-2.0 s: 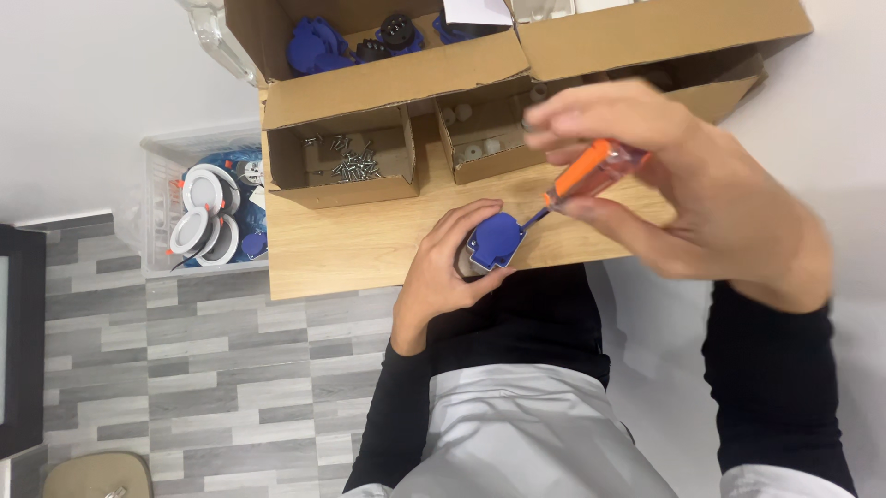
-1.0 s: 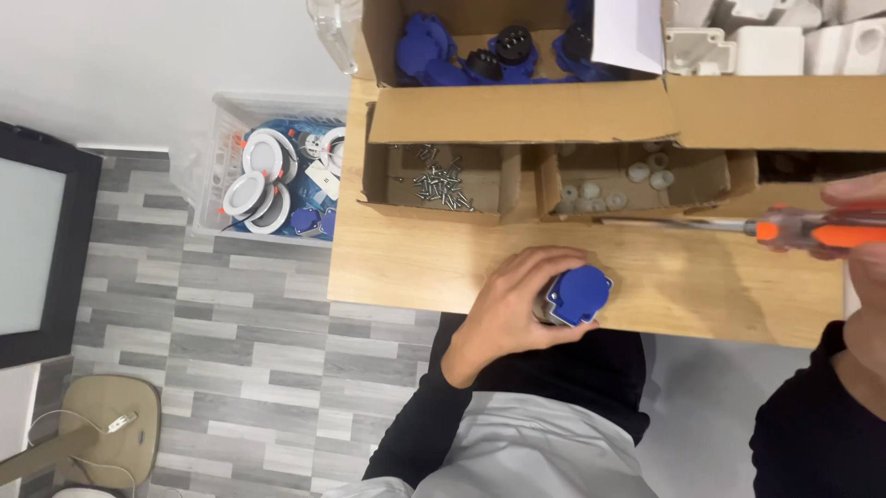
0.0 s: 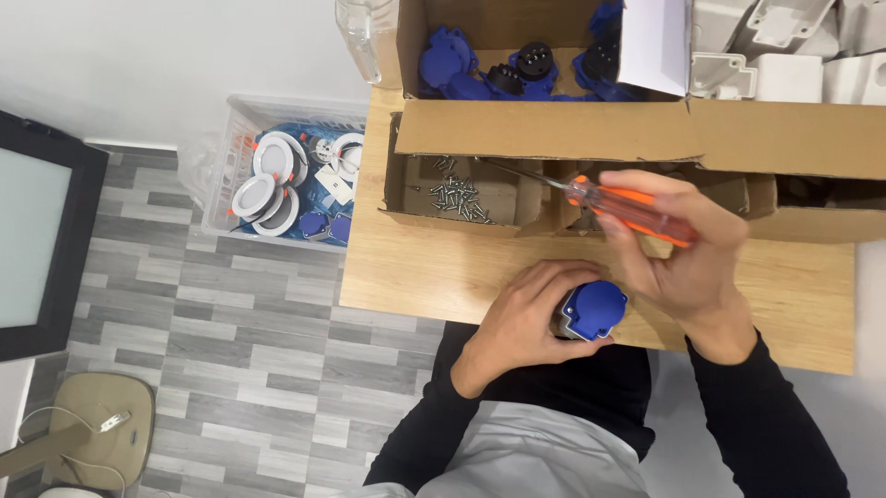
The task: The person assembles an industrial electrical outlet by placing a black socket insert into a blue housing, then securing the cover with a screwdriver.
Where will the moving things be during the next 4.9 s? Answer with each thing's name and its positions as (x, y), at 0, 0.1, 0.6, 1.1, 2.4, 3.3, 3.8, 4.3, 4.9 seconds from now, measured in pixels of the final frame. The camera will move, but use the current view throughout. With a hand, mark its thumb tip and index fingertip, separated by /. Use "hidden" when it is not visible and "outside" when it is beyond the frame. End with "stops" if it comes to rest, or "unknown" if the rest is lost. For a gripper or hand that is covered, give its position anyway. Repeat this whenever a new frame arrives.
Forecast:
orange-handled screwdriver: (587, 194) (604, 199) (738, 295) (744, 384) (797, 425) (848, 437) (791, 424) (777, 394) (779, 396)
blue-lidded industrial outlet: (594, 310) (593, 310) (592, 313) (592, 313) (592, 313) (592, 327) stops
small metal screw: (478, 159) (486, 160) (538, 212) (549, 311) (588, 384) (677, 439) (673, 449) (654, 419) (658, 429)
left hand: (612, 339)/(599, 277) (612, 342)/(601, 278) (571, 335)/(564, 280) (548, 328)/(547, 301) (576, 375)/(585, 386) (598, 364)/(612, 318) (608, 375)/(607, 320) stops
right hand: (609, 218)/(647, 202) (630, 225)/(672, 217) (808, 332)/outside (831, 425)/outside (875, 447)/outside outside (782, 421)/outside (688, 371)/(861, 334) (719, 387)/(854, 349)

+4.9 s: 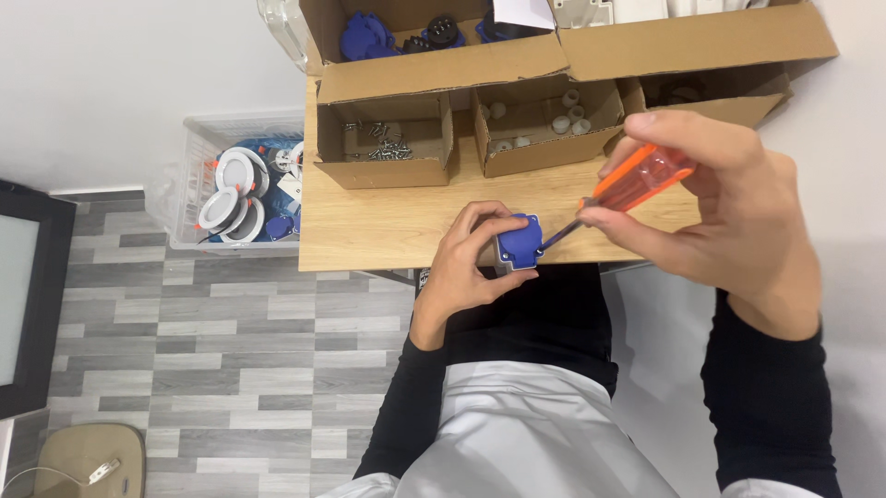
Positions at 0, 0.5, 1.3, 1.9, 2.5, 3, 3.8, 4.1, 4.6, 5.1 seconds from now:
orange-handled screwdriver: (615, 194) (612, 207) (608, 208) (620, 211) (611, 210) (600, 207) (601, 214) (597, 221) (596, 222) (595, 209)
right hand: (584, 213)/(638, 124) (626, 227)/(631, 130) (587, 229)/(631, 143) (567, 213)/(636, 146) (596, 224)/(629, 144) (593, 221)/(602, 155) (605, 229)/(599, 163) (591, 238)/(595, 172) (608, 242)/(585, 177) (564, 227)/(597, 168)

